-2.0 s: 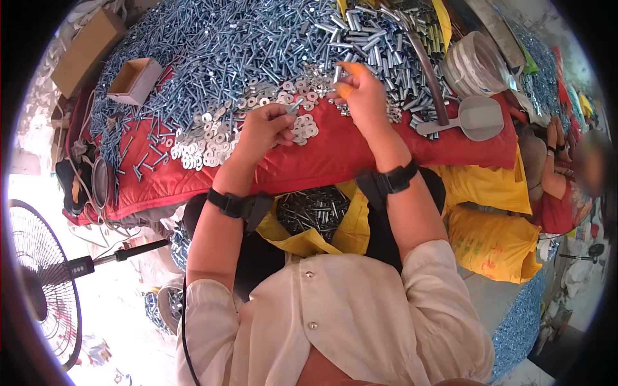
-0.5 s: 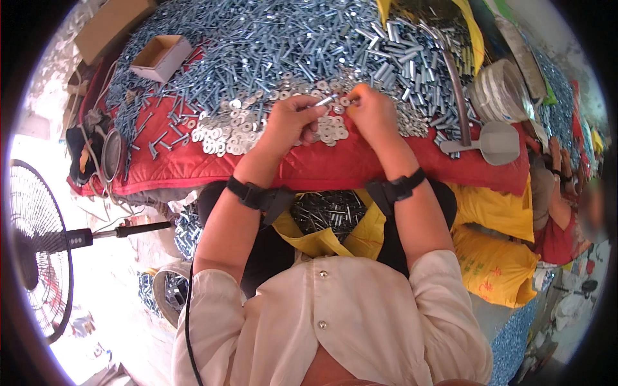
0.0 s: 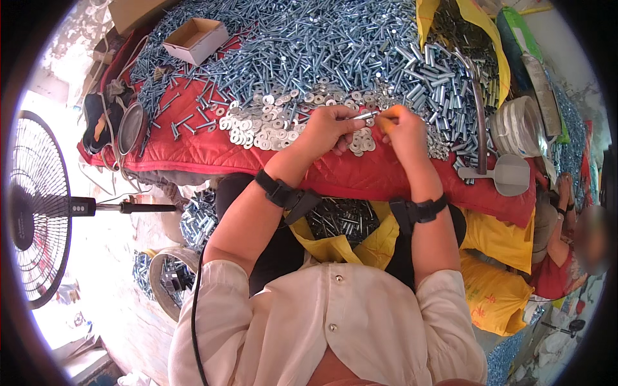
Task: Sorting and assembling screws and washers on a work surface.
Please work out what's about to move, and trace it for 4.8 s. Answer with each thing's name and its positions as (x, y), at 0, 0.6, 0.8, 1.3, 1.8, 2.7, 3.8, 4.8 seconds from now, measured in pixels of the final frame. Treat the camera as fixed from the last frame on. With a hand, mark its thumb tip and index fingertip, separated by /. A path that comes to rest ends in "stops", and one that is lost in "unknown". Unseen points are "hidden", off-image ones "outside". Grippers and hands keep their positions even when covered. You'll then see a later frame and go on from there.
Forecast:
blue-silver bolt: (364, 117) (366, 123) (367, 127) (367, 128) (370, 125) (371, 125) (347, 100) (363, 119)
silver metal sleeve: (364, 117) (367, 123) (368, 127) (368, 128) (371, 124) (370, 124) (348, 99) (364, 119)
left hand: (361, 122)/(362, 123) (365, 130)/(362, 129) (366, 132)/(363, 132) (367, 134)/(365, 135) (369, 130)/(369, 131) (364, 129)/(366, 133) (345, 106)/(347, 112) (359, 124)/(361, 127)
right hand: (378, 126)/(383, 119) (383, 125)/(378, 113) (382, 129)/(378, 118) (379, 129)/(381, 119) (383, 120)/(394, 116) (384, 126)/(384, 117) (363, 136)/(362, 130) (377, 119)/(381, 113)

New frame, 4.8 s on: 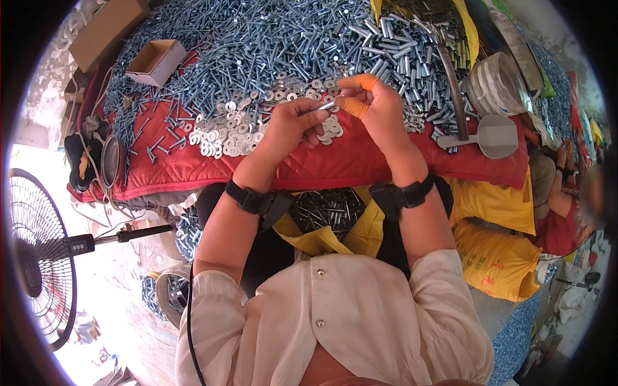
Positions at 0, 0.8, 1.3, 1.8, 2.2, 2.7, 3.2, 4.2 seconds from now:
left hand: (323, 112)/(326, 114) (325, 112)/(326, 114) (327, 114)/(330, 117) (323, 110)/(329, 113) (320, 114)/(321, 107) (314, 112)/(320, 100) (319, 114)/(324, 103) (328, 118)/(333, 116)
right hand: (339, 103)/(343, 96) (341, 106)/(342, 93) (344, 108)/(349, 97) (343, 97)/(342, 83) (344, 105)/(356, 100) (341, 103)/(351, 103) (342, 109)/(354, 103) (348, 108)/(351, 95)

